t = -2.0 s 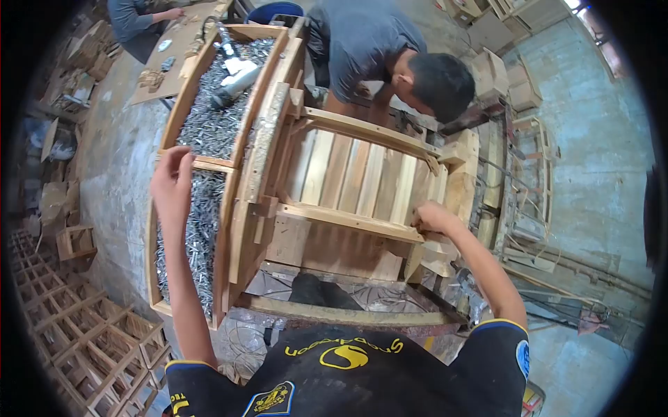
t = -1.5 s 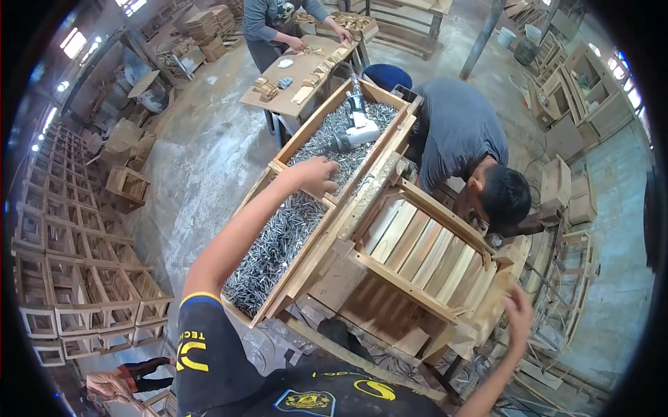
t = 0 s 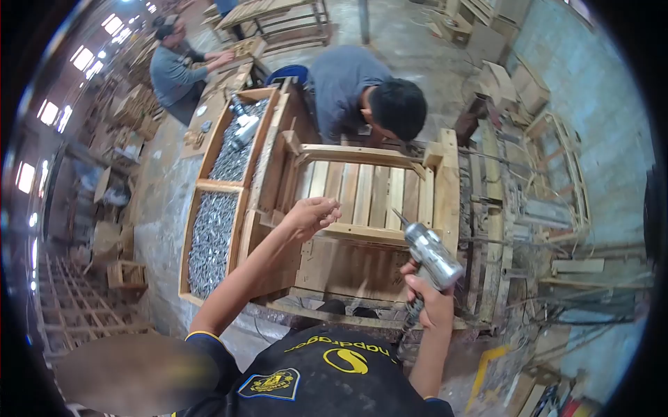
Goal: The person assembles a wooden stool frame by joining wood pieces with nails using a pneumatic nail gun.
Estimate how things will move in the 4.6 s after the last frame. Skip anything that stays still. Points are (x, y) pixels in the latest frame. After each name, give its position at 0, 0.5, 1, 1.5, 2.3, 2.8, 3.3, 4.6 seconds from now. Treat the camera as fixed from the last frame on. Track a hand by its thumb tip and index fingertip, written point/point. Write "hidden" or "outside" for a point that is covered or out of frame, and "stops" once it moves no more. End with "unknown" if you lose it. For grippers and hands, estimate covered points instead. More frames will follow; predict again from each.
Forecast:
silver pneumatic gun with air hose: (431, 257) (406, 215) (409, 212) (411, 203) (415, 200) (388, 185) (366, 186) (385, 170)
handful of metal screws: (333, 212) (385, 176) (402, 179) hidden hidden hidden hidden hidden
left hand: (333, 202)/(337, 207) (391, 169)/(387, 175) (407, 174)/(402, 180) (416, 169)/(417, 179) (359, 172)/(361, 177) (384, 158)/(382, 165) (413, 170)/(400, 172) (381, 143)/(384, 140)
right hand: (411, 278)/(419, 256) (392, 221)/(394, 215) (396, 215)/(399, 210) (399, 205)/(403, 200) (404, 198)/(407, 198) (373, 198)/(387, 190) (361, 211)/(380, 193) (365, 183)/(385, 177)

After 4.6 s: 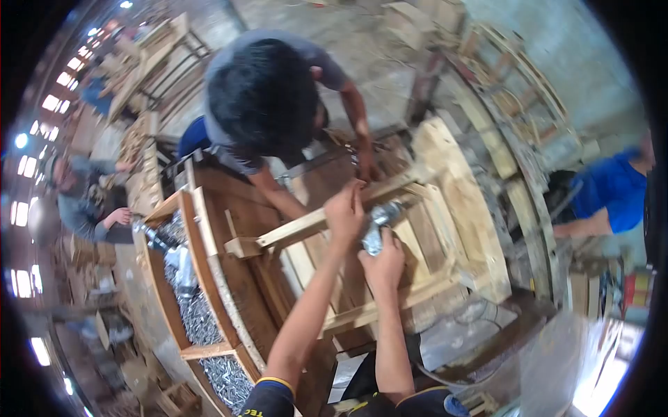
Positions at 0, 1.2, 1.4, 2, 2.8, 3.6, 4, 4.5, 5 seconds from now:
silver pneumatic gun with air hose: (380, 221) (393, 334) (407, 345) (395, 319) (400, 299) (401, 282) (413, 339) (498, 340) (496, 265)
handful of metal screws: hidden (382, 263) (402, 294) hidden hidden hidden (360, 294) (395, 293) (435, 291)
left hand: (357, 191)/(360, 184) (375, 253)/(387, 258) (411, 271)/(414, 279) (427, 255)/(415, 265) (443, 259)/(439, 262) (370, 256)/(373, 262) (353, 285)/(361, 280) (417, 320)/(432, 323) (429, 287)/(440, 293)
right hand: (365, 252)/(384, 229) (397, 364)/(415, 332) (413, 376)/(428, 343) (406, 350)/(415, 317) (387, 316)/(411, 293) (389, 308)/(409, 291) (405, 366)/(416, 335) (492, 371)/(495, 353) (505, 294)/(498, 275)

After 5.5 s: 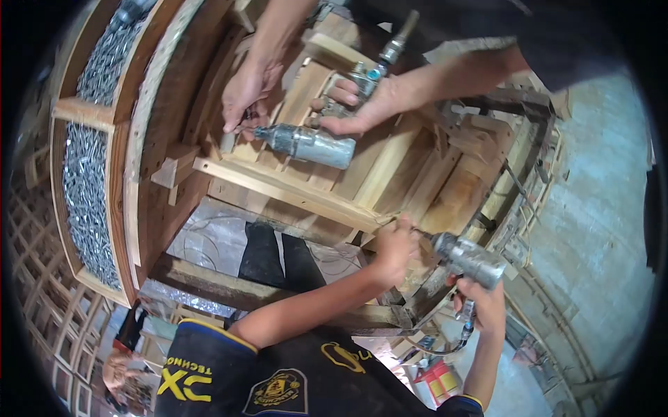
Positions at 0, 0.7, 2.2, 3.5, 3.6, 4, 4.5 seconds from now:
silver pneumatic gun with air hose: (470, 261) (437, 171) (365, 218) (378, 219) (380, 219) (379, 233) (374, 223)
left hand: (407, 213)/(411, 227) (389, 209)/(410, 209) (266, 178)/(273, 187) (309, 165)/(314, 170) (310, 163)/(305, 174) (300, 148)/(302, 146) (311, 172)/(314, 178)
right hand: (462, 282)/(463, 265) (444, 190)/(457, 141) (353, 246)/(400, 216) (372, 237)/(406, 228) (366, 235)/(412, 228) (367, 246)/(385, 234) (362, 238)/(402, 231)

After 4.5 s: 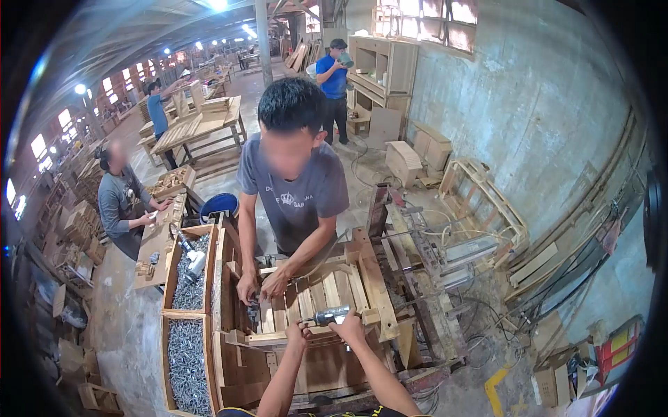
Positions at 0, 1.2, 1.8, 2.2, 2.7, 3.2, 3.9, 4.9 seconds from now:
silver pneumatic gun with air hose: (332, 316) (337, 316) (289, 284) (278, 282) (280, 283) (277, 283) (275, 283) (380, 351)
left hand: (297, 320)/(299, 320) (297, 327)/(300, 326) (261, 289)/(260, 289) (253, 291)/(252, 293) (252, 290)/(255, 288) (253, 308)/(258, 305) (197, 285)/(193, 284) (286, 337)/(291, 340)
right hand: (332, 325)/(353, 311) (333, 322)/(342, 319) (287, 291)/(306, 283) (277, 288)/(294, 280) (278, 289)/(296, 282) (274, 289)/(294, 281) (276, 288)/(292, 281) (368, 376)/(367, 358)

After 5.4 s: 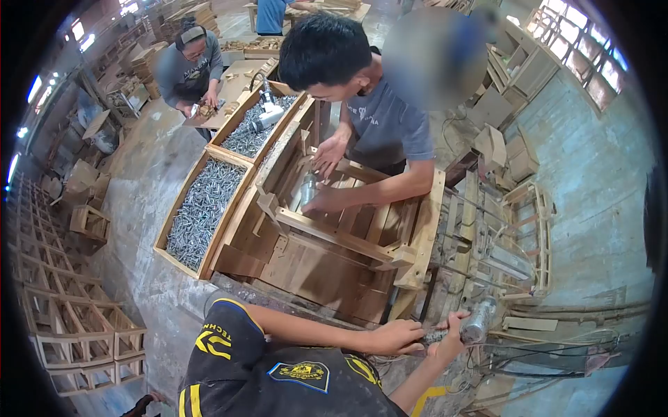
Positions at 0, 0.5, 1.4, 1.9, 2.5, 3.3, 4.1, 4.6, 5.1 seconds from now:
slatted wooden stool frame: (344, 214) (344, 214) (344, 214) (344, 214) (353, 207) (338, 204) (342, 210) (348, 208) (369, 211)
silver pneumatic gun with air hose: (476, 323) (470, 364) (478, 329) (436, 290) (433, 283) hidden hidden hidden hidden
left hand: (421, 349)/(419, 338) (425, 368)/(422, 355) (403, 351)/(401, 341) (294, 237)/(295, 240) (306, 214)/(307, 218) (304, 223)/(301, 228) (287, 224)/(301, 220) (289, 228)/(303, 226) (304, 231)/(321, 228)
right hand: (452, 316)/(463, 313) (461, 347)/(465, 348) (464, 327)/(465, 325) (428, 293)/(425, 295) (434, 292)/(459, 286) (365, 156)/(372, 160) (360, 162)/(369, 172) (363, 161)/(368, 169) (379, 160)/(386, 169)

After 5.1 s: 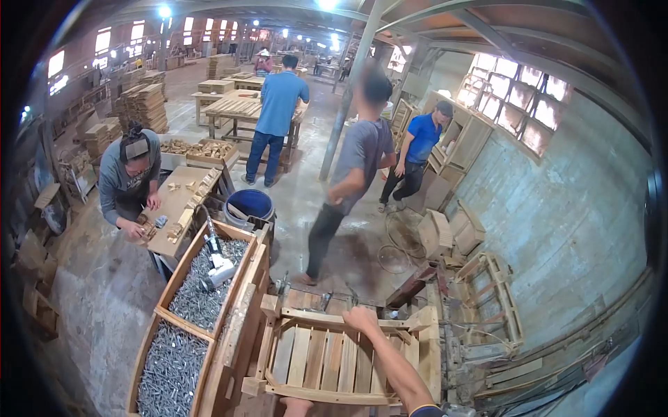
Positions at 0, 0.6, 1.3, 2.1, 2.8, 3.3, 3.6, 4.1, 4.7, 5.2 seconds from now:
slatted wooden stool frame: (339, 357) (387, 348) hidden hidden hidden hidden hidden hidden hidden hidden
left hand: (276, 385)/(292, 377) (270, 407)/(296, 402) outside unknown
right hand: (347, 314)/(353, 318) outside/(486, 406) unknown

